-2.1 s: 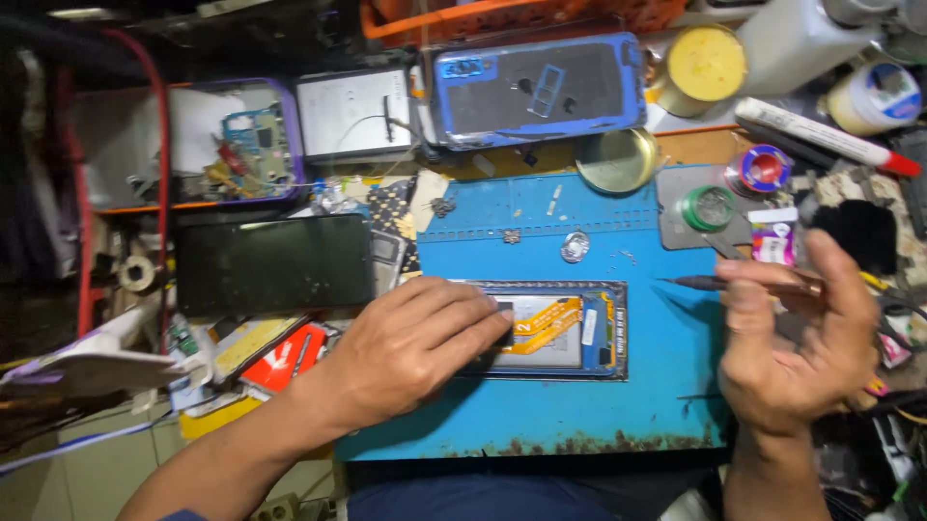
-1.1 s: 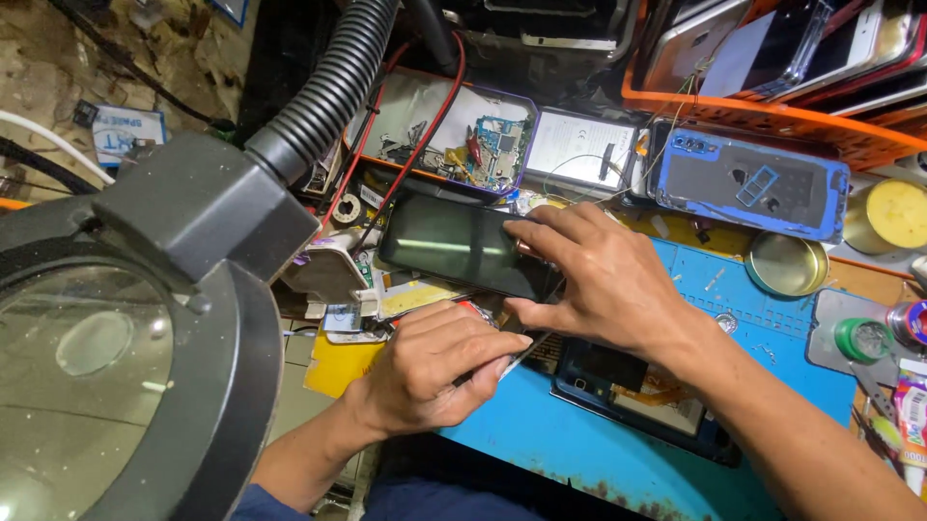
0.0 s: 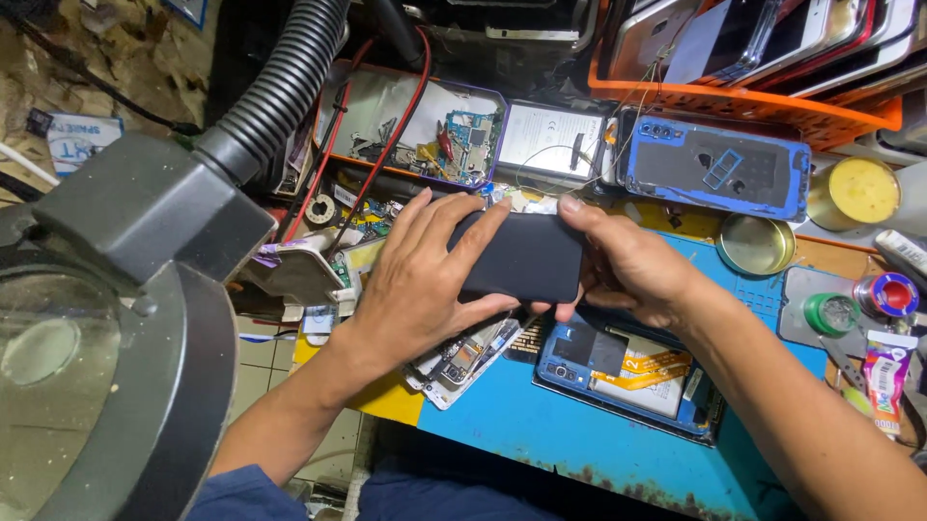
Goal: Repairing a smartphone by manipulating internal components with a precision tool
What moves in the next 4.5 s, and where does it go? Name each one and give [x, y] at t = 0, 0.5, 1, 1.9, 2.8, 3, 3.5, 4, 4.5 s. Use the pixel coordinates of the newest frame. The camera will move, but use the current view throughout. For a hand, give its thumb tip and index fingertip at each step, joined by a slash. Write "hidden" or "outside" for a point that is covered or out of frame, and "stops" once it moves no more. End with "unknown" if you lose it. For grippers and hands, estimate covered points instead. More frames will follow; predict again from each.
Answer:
copper precision screwdriver: hidden [600, 232] [618, 242] [655, 210] [770, 235] [766, 231] [749, 226] [705, 222] [592, 201]
dark gray phone back cover: [507, 258] [495, 248] [483, 209] [533, 282] [648, 261] [646, 259] [635, 252] [593, 235] [493, 247]
black phone with cracked screen: [507, 266] [500, 260] [444, 240] [444, 240] [444, 240] [444, 240] [444, 240] [444, 240] hidden
left hand: [516, 303]/[505, 203] [508, 293]/[491, 201] [495, 257]/[452, 163] [532, 337]/[497, 219] [414, 332]/[394, 282] [409, 329]/[394, 284] [411, 327]/[400, 282] [414, 328]/[403, 285] [399, 336]/[401, 312]
right hand: [560, 202]/[539, 272] [563, 258]/[556, 239] [587, 257]/[570, 240] [630, 216]/[607, 216] [730, 262]/[731, 239] [725, 260]/[726, 237] [711, 254]/[711, 227] [672, 232]/[660, 208] [559, 225]/[544, 204]

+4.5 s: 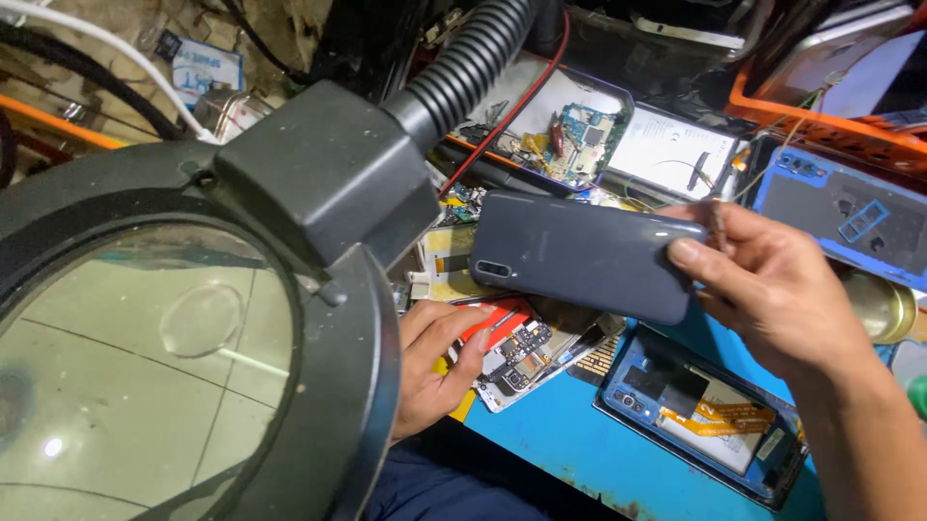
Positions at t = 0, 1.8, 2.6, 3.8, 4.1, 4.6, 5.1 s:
copper precision screwdriver: [717, 232] outside outside [926, 463] [924, 464] [922, 462] outside
dark gray phone back cover: [587, 258] [551, 252] stops
right hand: [674, 250]/[655, 223] outside outside [926, 456]/outside [922, 455]/outside [923, 454]/outside [896, 495]/outside

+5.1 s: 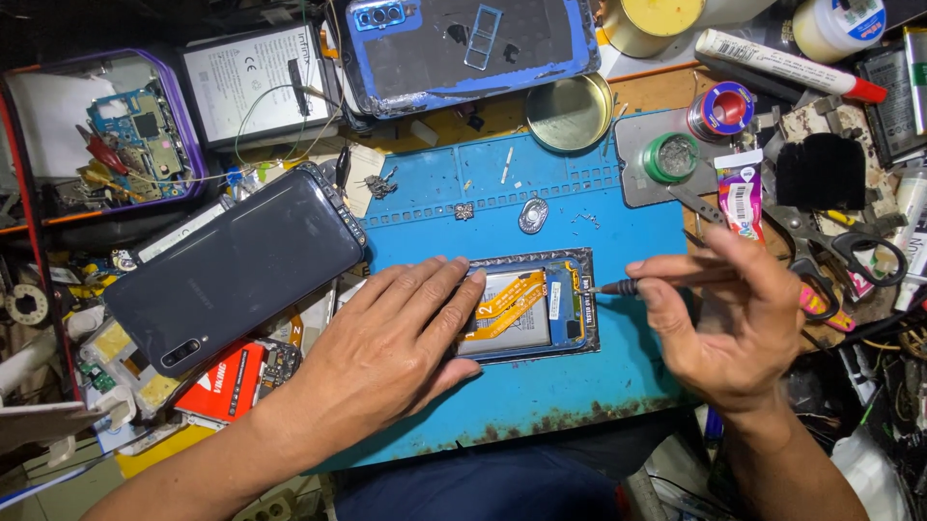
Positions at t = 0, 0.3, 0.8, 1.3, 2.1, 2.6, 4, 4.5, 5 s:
copper precision screwdriver: [669, 282] [619, 305] [624, 296] [641, 297] [643, 304] [658, 311] [671, 292] [663, 313] [657, 300]
left hand: [484, 367]/[479, 275] [483, 365]/[478, 277] [483, 368]/[480, 276] [484, 367]/[482, 275] [484, 376]/[487, 283] [501, 356]/[561, 309] [495, 351]/[558, 322] [487, 351]/[547, 328] [486, 359]/[551, 330]
right hand: [650, 288]/[719, 236] [617, 322]/[638, 298] [614, 299]/[640, 265] [611, 309]/[636, 251] [642, 312]/[650, 243] [628, 308]/[648, 260] [672, 286]/[701, 246] [666, 306]/[697, 275] [675, 290]/[697, 262]

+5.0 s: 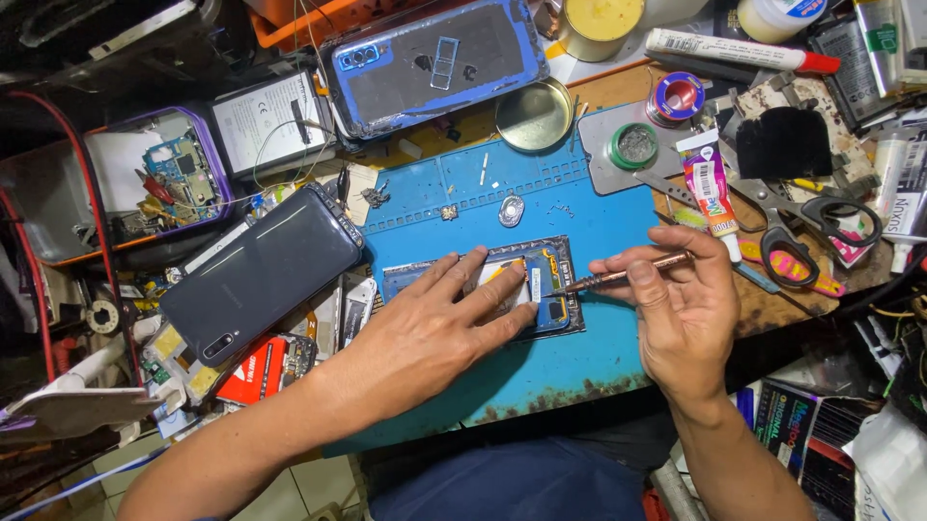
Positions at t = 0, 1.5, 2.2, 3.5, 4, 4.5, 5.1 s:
copper precision screwdriver: [623, 274] [655, 273] [640, 223] [618, 250] [616, 256] [614, 258] [613, 268]
left hand: [476, 340]/[529, 309] [515, 386]/[542, 303] [503, 358]/[527, 266] [500, 344]/[508, 259] stops
right hand: [636, 263]/[656, 236] [665, 268]/[694, 247] [640, 220]/[667, 200] [631, 241]/[656, 218] [629, 249]/[656, 225] [626, 253]/[654, 232] [625, 267]/[655, 249]

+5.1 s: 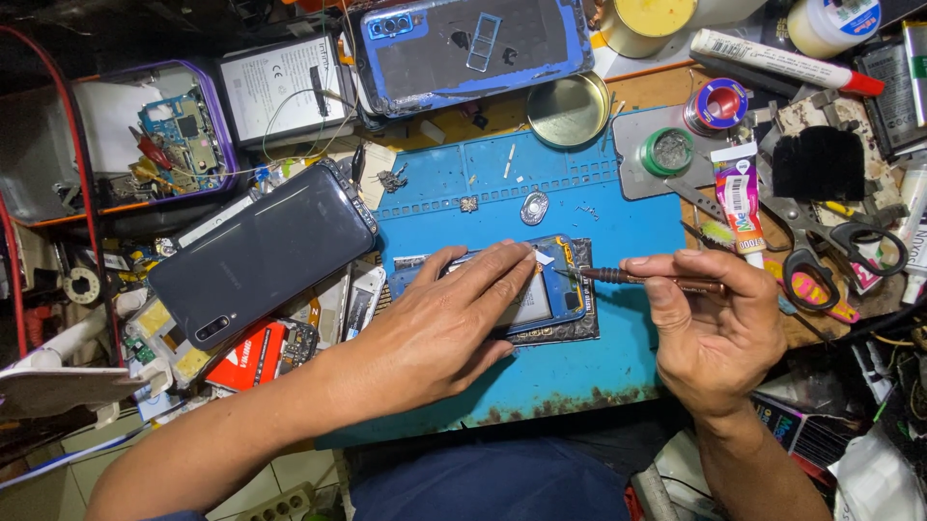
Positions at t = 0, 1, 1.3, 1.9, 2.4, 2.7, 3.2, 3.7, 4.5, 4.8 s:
copper precision screwdriver: [645, 279] [637, 313] [639, 319] [626, 338] [623, 345] [666, 318] [624, 287] [600, 279] [588, 266] [589, 263]
left hand: [510, 346]/[535, 261] [524, 322]/[520, 312] [527, 327]/[521, 314] [530, 325]/[518, 315] [529, 329]/[525, 313] [540, 348]/[551, 300] [537, 365]/[551, 274] [526, 355]/[545, 276] stops
right hand: [657, 279]/[693, 264] [649, 305]/[704, 285] [654, 315]/[708, 295] [629, 347]/[685, 324] [619, 357]/[672, 329] [672, 316]/[735, 297] [622, 285]/[655, 256] [587, 276]/[617, 246] [584, 278]/[577, 209] [587, 277]/[577, 200]

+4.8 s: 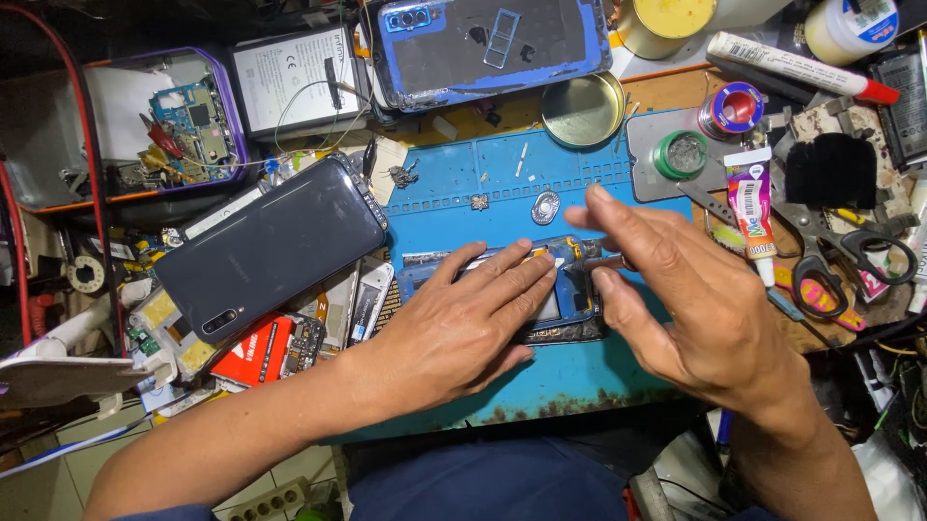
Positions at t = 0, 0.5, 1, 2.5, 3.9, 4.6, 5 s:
copper precision screwdriver: [605, 262] [601, 261] [608, 266] [577, 269] [657, 203] [676, 296] [653, 341]
left hand: [534, 353]/[552, 277] [532, 353]/[554, 276] [530, 341]/[555, 277] [512, 329]/[556, 278] [525, 338]/[561, 278] [548, 333]/[528, 308] [536, 315]/[535, 305]
right hand: [603, 276]/[597, 198] [576, 263]/[595, 217] [608, 279]/[600, 201] [584, 277]/[582, 237] [654, 201]/[683, 163] [689, 300]/[735, 280] [666, 354]/[718, 343]

